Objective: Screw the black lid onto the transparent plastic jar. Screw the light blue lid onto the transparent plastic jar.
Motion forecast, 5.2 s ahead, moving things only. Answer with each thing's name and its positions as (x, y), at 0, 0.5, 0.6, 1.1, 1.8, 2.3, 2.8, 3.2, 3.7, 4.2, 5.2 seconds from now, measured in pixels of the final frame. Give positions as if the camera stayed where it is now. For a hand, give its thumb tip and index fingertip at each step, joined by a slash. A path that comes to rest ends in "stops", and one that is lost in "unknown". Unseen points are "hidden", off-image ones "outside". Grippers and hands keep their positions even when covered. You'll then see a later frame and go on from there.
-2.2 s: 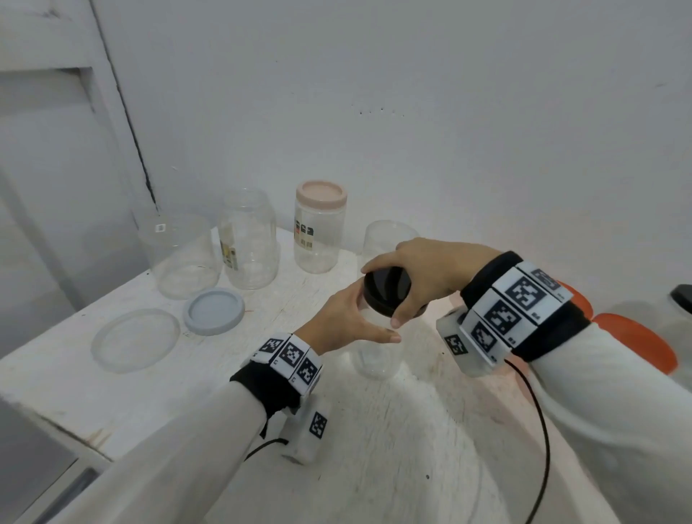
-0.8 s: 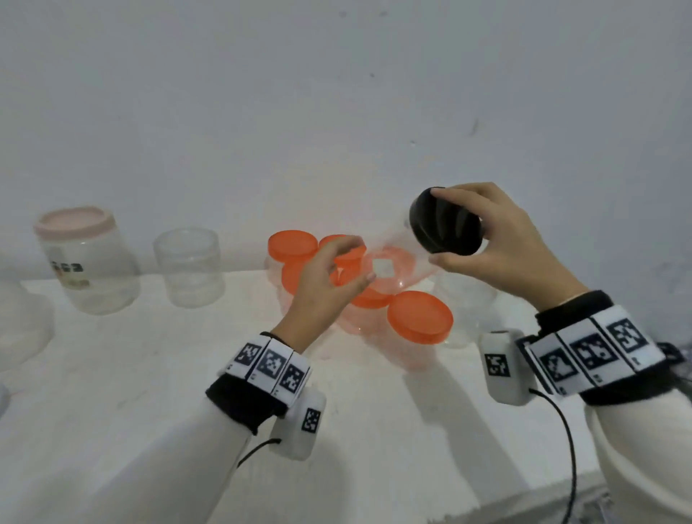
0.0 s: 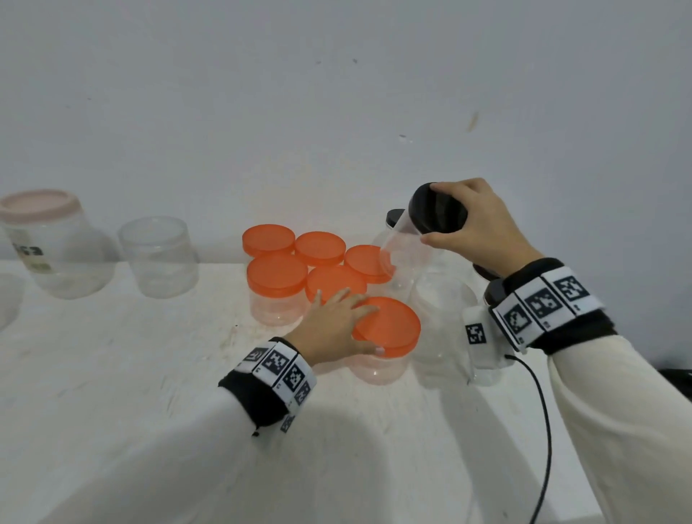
black lid: (437, 210) (435, 210) (428, 218) (416, 243) (420, 244) hidden hidden hidden hidden hidden hidden
tall transparent plastic jar: (405, 256) (418, 255) (414, 258) (407, 274) (412, 275) hidden hidden hidden hidden hidden hidden
transparent jar with colorful label: outside outside outside outside outside outside outside outside outside outside (74, 299)
left hand: (383, 349)/(381, 303) (385, 349)/(380, 305) (385, 350)/(380, 305) (385, 350)/(381, 305) (384, 350)/(379, 304) (281, 313)/(282, 302) outside outside outside outside outside
right hand: (422, 236)/(431, 186) (425, 232)/(435, 193) (418, 240)/(429, 202) (412, 262)/(418, 236) (419, 265)/(422, 246) (326, 255)/(321, 230) (81, 354)/(64, 324) outside outside outside (23, 343)/(65, 282)

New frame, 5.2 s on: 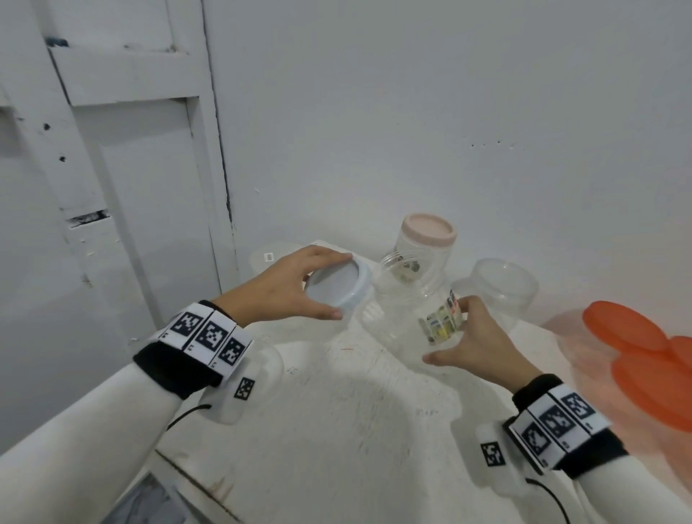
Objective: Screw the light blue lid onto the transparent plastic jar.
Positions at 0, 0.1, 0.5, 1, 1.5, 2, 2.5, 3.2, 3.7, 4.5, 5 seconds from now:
light blue lid: (337, 284) (344, 275) (389, 268) (457, 287) (466, 295) (464, 295) (456, 305) (458, 300) (456, 301) (443, 276) (445, 259)
transparent jar with colorful label: (414, 313) (412, 316) (427, 326) (440, 342) (443, 344) (447, 343) (443, 348) (446, 347) (445, 347) (432, 318) (433, 303)
short wide transparent jar: (277, 263) (277, 263) (277, 263) (277, 263) (277, 263) (277, 263) (277, 263) (277, 263) (277, 263) (277, 263) (287, 288)
left hand: (344, 314)/(351, 254) (351, 304)/(357, 245) (402, 296)/(403, 241) (466, 311)/(467, 254) (475, 321)/(474, 261) (481, 356)/(446, 271) (454, 351)/(454, 289) (460, 351)/(458, 291) (458, 351)/(457, 290) (329, 268)/(328, 236) (301, 288)/(291, 247)
right hand: (420, 359)/(450, 311) (416, 362)/(444, 314) (432, 372)/(455, 313) (448, 365)/(465, 325) (449, 366)/(466, 323) (481, 313)/(467, 248) (475, 331)/(420, 285) (438, 313)/(431, 264) (450, 329)/(421, 271) (435, 322)/(434, 259) (431, 302)/(436, 258)

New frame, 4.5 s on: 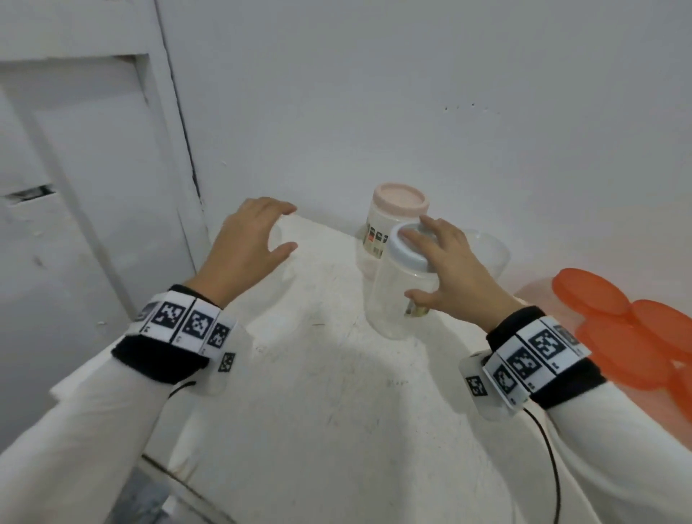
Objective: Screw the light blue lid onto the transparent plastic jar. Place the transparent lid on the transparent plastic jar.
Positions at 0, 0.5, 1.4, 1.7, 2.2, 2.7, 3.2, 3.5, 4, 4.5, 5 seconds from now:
light blue lid: (413, 246) (416, 229) (414, 230) (422, 230) stops
transparent jar with colorful label: (401, 290) (403, 275) (403, 275) (411, 267) stops
transparent lid: (211, 351) (211, 351) (211, 351) (211, 351) (211, 357) (186, 318) (157, 274) (147, 254) (210, 256) (288, 279) (294, 285)
short wide transparent jar: (263, 270) (252, 264) (280, 273) (280, 273) (279, 284) (277, 273) (271, 280) (260, 289) (286, 305) (297, 318) (301, 322)
left hand: (293, 241)/(292, 207) (266, 263)/(256, 220) (271, 283)/(256, 214) (224, 340)/(231, 294) (198, 406)/(245, 321) (184, 357)/(213, 278) (173, 311)/(171, 224) (175, 294)/(164, 208) (227, 293)/(229, 218) (295, 306)/(297, 243) (290, 322)/(301, 251)
right hand: (404, 293)/(402, 230) (401, 273)/(407, 228) (393, 265)/(409, 218) (306, 249)/(307, 211) (273, 291)/(240, 231) (291, 299)/(286, 231) (274, 313)/(286, 243) (264, 326)/(278, 257) (285, 338)/(300, 279) (285, 341)/(307, 282) (289, 340)/(308, 283)

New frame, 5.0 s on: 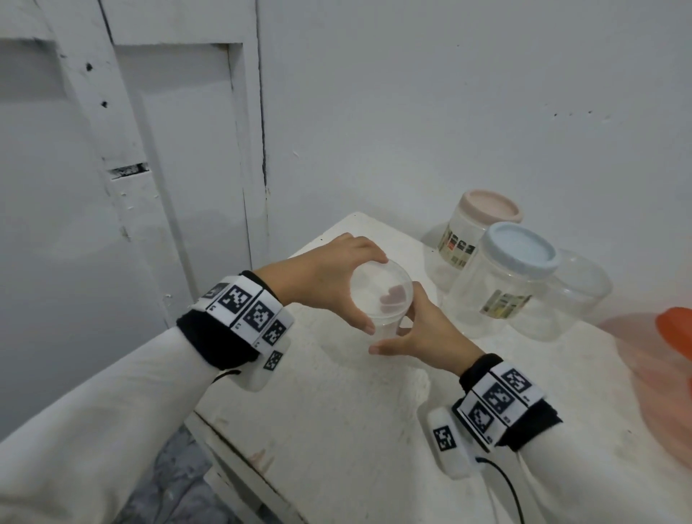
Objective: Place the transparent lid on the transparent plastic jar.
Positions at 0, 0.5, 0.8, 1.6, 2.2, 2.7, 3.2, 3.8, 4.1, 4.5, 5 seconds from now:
transparent lid: (381, 290) (371, 287) (368, 286) (361, 294) (359, 292) (361, 293) (370, 307) (543, 384) (608, 378) (628, 354) (635, 357)
short wide transparent jar: (376, 326) (369, 321) (366, 324) (360, 329) (360, 328) (361, 331) (369, 343) (519, 417) (576, 411) (594, 385) (600, 388)
left hand: (375, 328)/(387, 255) (362, 340)/(351, 233) (360, 341)/(358, 257) (358, 337)/(365, 273) (358, 337)/(364, 274) (360, 340)/(368, 279) (367, 351)/(371, 280) (523, 405)/(525, 361) (593, 400)/(578, 362) (531, 377)/(523, 369) (442, 266)/(444, 231)
right hand: (367, 345)/(387, 287) (391, 322)/(409, 247) (365, 313)/(349, 244) (361, 334)/(323, 265) (368, 324)/(325, 266) (351, 328)/(329, 260) (364, 346)/(344, 268) (549, 439)/(530, 351) (614, 432)/(606, 362) (623, 398)/(630, 343) (539, 319)/(586, 262)

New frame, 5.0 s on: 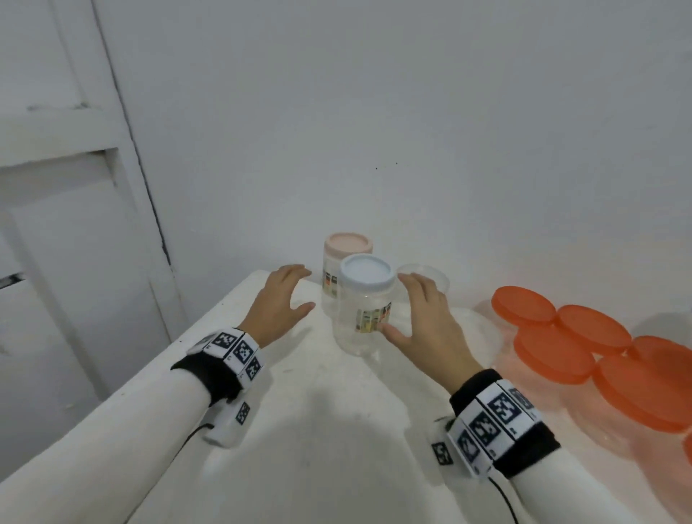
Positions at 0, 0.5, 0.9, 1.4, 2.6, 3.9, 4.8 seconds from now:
light blue lid: (367, 270) (373, 275) (376, 277) (346, 264) (306, 233) (307, 230) (301, 230)
transparent jar with colorful label: (362, 314) (363, 314) (366, 316) (338, 302) (304, 267) (307, 267) (300, 265)
labeled jar with pink lid: (343, 268) (342, 270) (342, 271) (298, 264) (259, 249) stops
small clear jar with clear lid: (424, 287) (424, 287) (424, 287) (424, 287) (424, 287) (333, 275) (325, 269)
left hand: (312, 301)/(308, 272) (335, 275)/(325, 235) (344, 281)/(328, 230) (295, 273)/(280, 225) (256, 254)/(234, 208) (296, 262)/(301, 230) (319, 263)/(323, 233)
right hand: (377, 324)/(399, 273) (353, 301)/(379, 274) (353, 306)/(380, 276) (321, 290)/(363, 262) (289, 260)/(317, 237) (334, 283)/(345, 254) (356, 290)/(372, 264)

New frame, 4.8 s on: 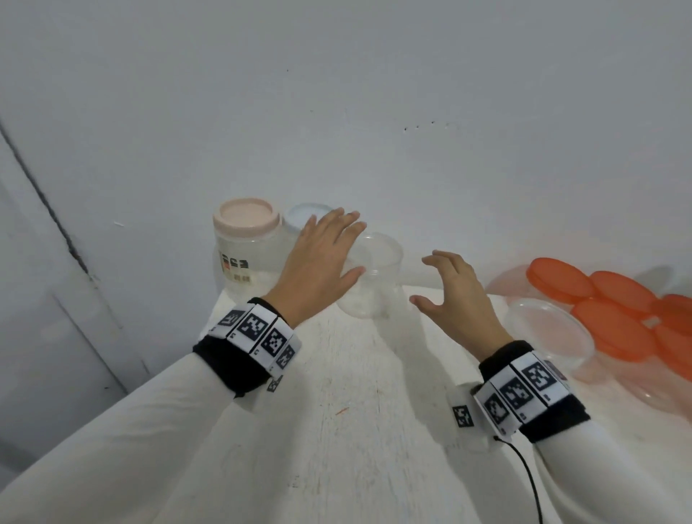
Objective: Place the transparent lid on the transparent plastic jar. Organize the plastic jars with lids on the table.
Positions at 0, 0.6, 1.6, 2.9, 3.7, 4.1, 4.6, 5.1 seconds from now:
transparent lid: (549, 330) (529, 322) (429, 259) stops
short wide transparent jar: (536, 357) (514, 356) (423, 287) stops
left hand: (360, 268)/(359, 226) (386, 270)/(392, 252) (391, 277)/(392, 255) (527, 324)/(523, 292) (616, 363)/(612, 319) (609, 356)/(602, 314) (618, 367)/(601, 315) outside
right hand: (412, 296)/(424, 259) (527, 360)/(504, 302) (421, 283)/(419, 252) (592, 372)/(583, 339) outside outside outside outside

